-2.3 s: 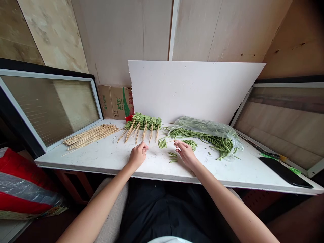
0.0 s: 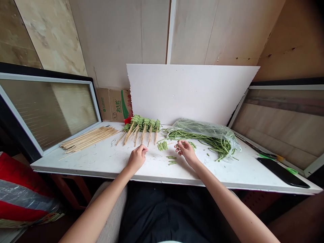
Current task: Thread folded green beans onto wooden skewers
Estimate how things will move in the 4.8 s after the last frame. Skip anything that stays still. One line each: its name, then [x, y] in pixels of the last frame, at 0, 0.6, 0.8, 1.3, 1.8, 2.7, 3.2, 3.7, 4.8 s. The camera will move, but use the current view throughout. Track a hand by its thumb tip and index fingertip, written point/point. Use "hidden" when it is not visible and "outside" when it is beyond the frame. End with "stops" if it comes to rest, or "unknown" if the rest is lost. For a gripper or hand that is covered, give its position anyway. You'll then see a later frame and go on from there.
right hand: [179, 142]/[178, 144] [177, 144]/[175, 147] [177, 144]/[175, 147] [178, 144]/[175, 147] [177, 144]/[175, 147] [177, 143]/[175, 147] [177, 144]/[174, 147] [177, 143]/[174, 146] [174, 143]/[171, 147]

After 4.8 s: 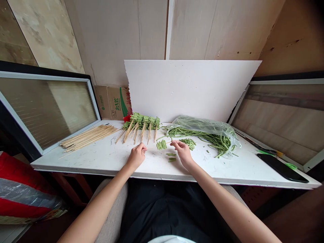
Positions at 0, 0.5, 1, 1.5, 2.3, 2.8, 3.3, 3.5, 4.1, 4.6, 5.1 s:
short green bean piece: hidden hidden hidden hidden hidden [170, 152] [174, 139] stops
right hand: [173, 141]/[170, 145] [170, 143]/[169, 146] [168, 144]/[168, 148] [166, 145]/[167, 147] [170, 152]/[171, 152] [171, 152]/[170, 151] [175, 142]/[174, 143] stops

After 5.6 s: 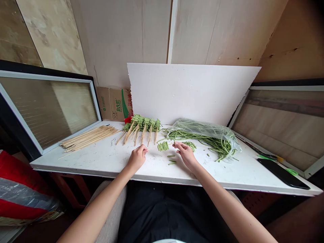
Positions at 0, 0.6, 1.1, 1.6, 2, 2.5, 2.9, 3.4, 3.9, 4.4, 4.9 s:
short green bean piece: hidden hidden hidden hidden hidden hidden [171, 152] [173, 145] stops
right hand: [176, 143]/[174, 145] [174, 143]/[173, 145] [174, 144]/[172, 146] [173, 145]/[171, 147] [173, 145]/[171, 147] [172, 145]/[169, 148] [171, 153]/[172, 154] [176, 144]/[173, 146] stops

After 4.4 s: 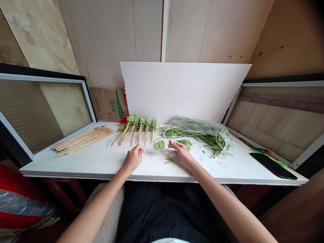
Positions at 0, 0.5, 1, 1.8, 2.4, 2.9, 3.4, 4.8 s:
short green bean piece: [169, 159] [169, 159] [169, 159] [169, 159] [169, 158] [171, 142] [170, 142] [168, 144]
right hand: [172, 142]/[170, 144] [172, 142]/[169, 145] [171, 142]/[169, 144] [167, 144]/[166, 146] [168, 160]/[169, 160] [172, 143]/[171, 142] [172, 142]/[169, 144] [170, 144]/[168, 146]

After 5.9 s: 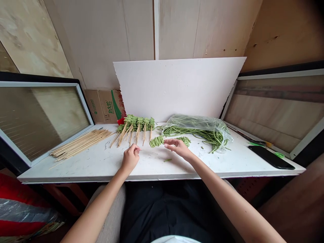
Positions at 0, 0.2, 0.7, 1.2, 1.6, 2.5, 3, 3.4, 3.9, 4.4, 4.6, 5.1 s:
wooden skewer with green bean pieces: [154, 142] [152, 140] [153, 142] [154, 143] [156, 144] [156, 145] [156, 146] [156, 147] [157, 147] [157, 145] [157, 145] [164, 140]
short green bean piece: [168, 160] [168, 160] [166, 152] [169, 140] [168, 141] [168, 141] [167, 142] [167, 143] [166, 145] [166, 142] [166, 142] hidden
right hand: [166, 147]/[164, 144] [167, 161]/[168, 157] [165, 153]/[164, 154] [171, 140]/[170, 142] [170, 141]/[168, 143] [169, 141]/[168, 143] [169, 142]/[168, 144] [168, 144]/[167, 145] [167, 145]/[166, 147] [166, 146]/[166, 147] [167, 145]/[167, 148] [172, 139]/[172, 142]

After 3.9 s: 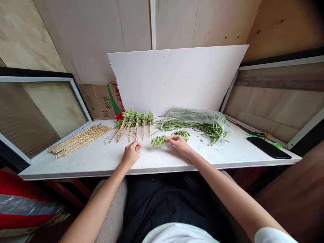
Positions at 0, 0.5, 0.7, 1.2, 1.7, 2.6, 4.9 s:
wooden skewer with green bean pieces: [156, 141] [157, 139] [157, 139] [164, 134] [136, 115] [128, 116] [128, 116]
left hand: [137, 147]/[140, 148] [139, 145]/[141, 147] [140, 145]/[142, 147] [140, 146]/[143, 148] [122, 134]/[123, 134] [111, 134]/[111, 134] unknown
right hand: [167, 139]/[166, 141] [166, 139]/[166, 141] [166, 139]/[166, 142] [171, 132]/[171, 136] [172, 131]/[171, 129] [168, 134]/[168, 130] [170, 135]/[168, 133]

